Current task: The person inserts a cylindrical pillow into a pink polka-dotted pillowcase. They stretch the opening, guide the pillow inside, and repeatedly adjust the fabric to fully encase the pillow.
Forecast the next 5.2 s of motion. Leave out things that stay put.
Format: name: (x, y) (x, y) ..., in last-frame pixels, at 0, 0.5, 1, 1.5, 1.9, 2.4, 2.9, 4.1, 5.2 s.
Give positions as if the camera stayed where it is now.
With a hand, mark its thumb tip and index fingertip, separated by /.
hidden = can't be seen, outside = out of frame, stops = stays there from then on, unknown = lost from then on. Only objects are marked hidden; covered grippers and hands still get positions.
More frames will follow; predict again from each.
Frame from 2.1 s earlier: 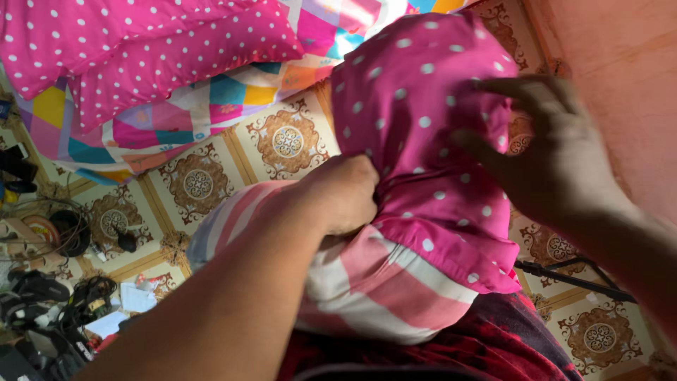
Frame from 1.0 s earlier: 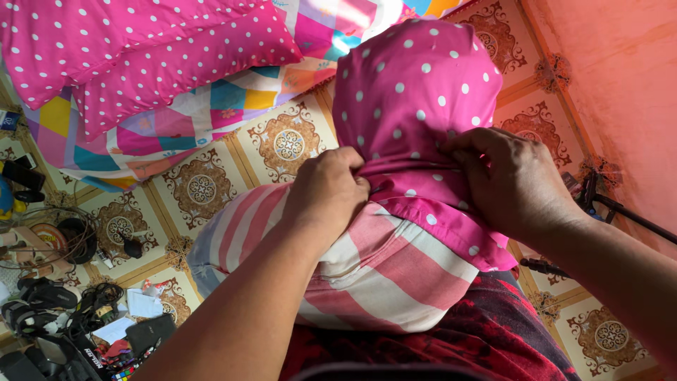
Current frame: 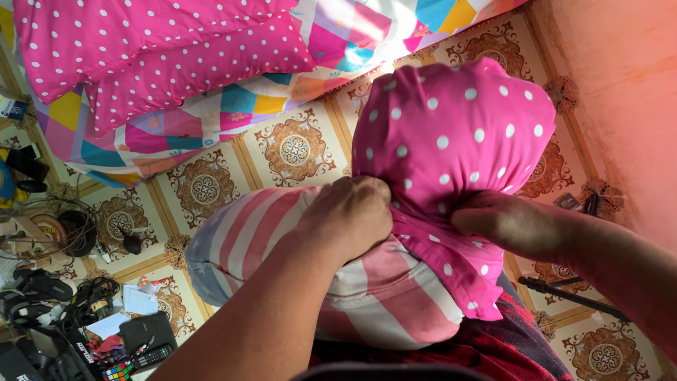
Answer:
stars-and-stripes cylindrical pillow: (349, 277) (348, 278) (357, 286) (357, 283) (350, 264) (360, 241) (317, 230) (316, 235) (340, 234)
pink polka-dot pillowcase: (450, 159) (459, 155) (463, 163) (484, 148) (416, 128) (429, 118) (448, 112) (382, 109) (496, 149)
left hand: (376, 208)/(382, 211) (368, 186)/(366, 187) (387, 214)/(384, 204) (390, 198)/(384, 193) (355, 166)/(347, 165) (383, 166)/(332, 156) (416, 211)/(398, 188) (358, 157)/(339, 138) (371, 180)/(357, 167)
right hand: (454, 225)/(451, 237) (458, 237)/(472, 245) (521, 45)/(520, 49) (518, 84)/(504, 111) (472, 215)/(496, 159) (458, 168)/(453, 154) (423, 153)/(403, 170) (406, 190)/(407, 177) (461, 218)/(459, 180)

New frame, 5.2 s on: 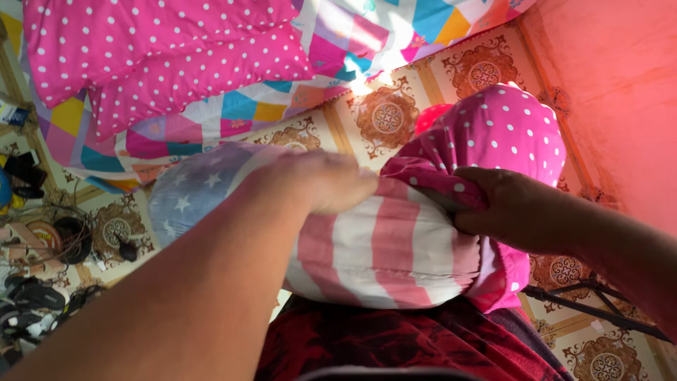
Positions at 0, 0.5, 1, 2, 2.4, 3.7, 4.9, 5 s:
stars-and-stripes cylindrical pillow: (338, 238) (314, 257) (262, 234) (328, 203) (333, 231) (264, 255) (299, 250) (301, 256)
pink polka-dot pillowcase: (492, 153) (487, 152) (467, 137) (413, 48) (418, 108) (456, 132) (386, 134) (385, 139)
left hand: (369, 185)/(355, 171) (396, 232)/(358, 197) (427, 264)/(386, 232) (334, 69)/(341, 79) (342, 118)/(338, 124) (424, 213)/(409, 210) (336, 152)/(339, 156) (339, 160)/(339, 160)
right hand: (458, 222)/(456, 185) (454, 203)/(472, 177) (424, 192)/(402, 194) (470, 129)/(475, 147) (459, 150)/(437, 191) (444, 188)/(442, 215) (412, 196)/(430, 193) (415, 202)/(426, 184)

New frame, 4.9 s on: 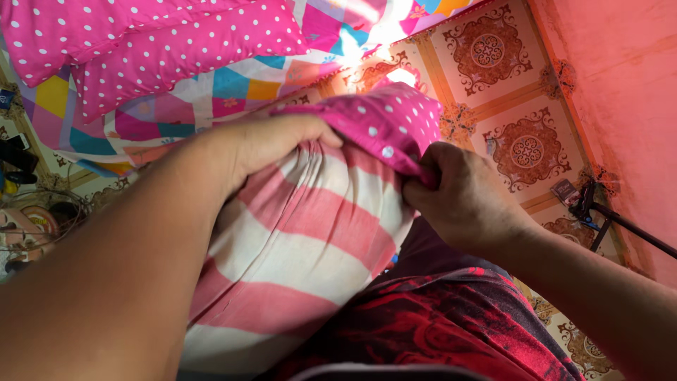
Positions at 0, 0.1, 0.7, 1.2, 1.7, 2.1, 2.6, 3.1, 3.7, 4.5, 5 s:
stars-and-stripes cylindrical pillow: (296, 243) (299, 250) (294, 260) (292, 238) (297, 212) (309, 221) (315, 230) (300, 264) (293, 255) (297, 238) (293, 248)
pink polka-dot pillowcase: (386, 122) (386, 127) (388, 146) (423, 134) (459, 113) (428, 94) (429, 102) (434, 92) (397, 68) (399, 83) (410, 124)
left hand: (334, 140)/(337, 145) (337, 149)/(337, 149) (376, 180)/(352, 179) (336, 171)/(284, 122) (342, 221)/(345, 133) (348, 154)/(348, 77) (353, 171)/(313, 118) (369, 205)/(330, 148) (350, 151)/(333, 160) (346, 129)/(332, 68) (372, 164)/(343, 117)
right hand: (413, 187)/(432, 183) (417, 193)/(428, 174) (400, 211)/(396, 213) (419, 182)/(427, 183) (422, 168)/(441, 168) (422, 120)/(453, 131) (386, 138)/(398, 139) (352, 117)/(370, 118) (334, 129)/(345, 118) (389, 161)/(427, 129) (398, 179)/(398, 173)

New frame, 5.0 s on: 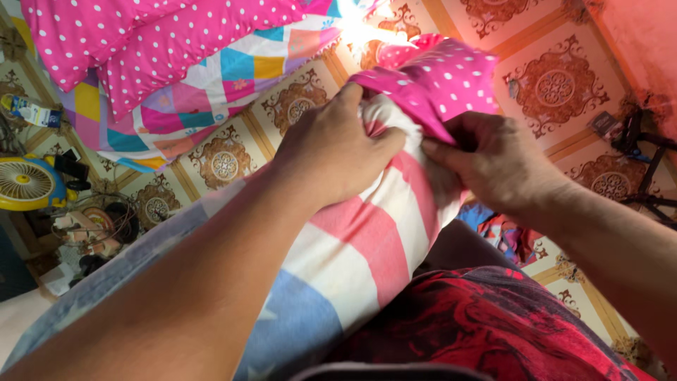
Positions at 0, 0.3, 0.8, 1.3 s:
stars-and-stripes cylindrical pillow: (328, 233) (342, 223) (336, 221) (345, 217)
pink polka-dot pillowcase: (436, 85) (481, 97) (524, 91) (500, 86)
left hand: (400, 134)/(362, 90) (436, 164)/(372, 75) (430, 241)/(440, 146) (416, 164)/(393, 136)
right hand: (429, 147)/(428, 141) (455, 139)/(455, 141) (464, 124)/(469, 150) (404, 138)/(432, 148)

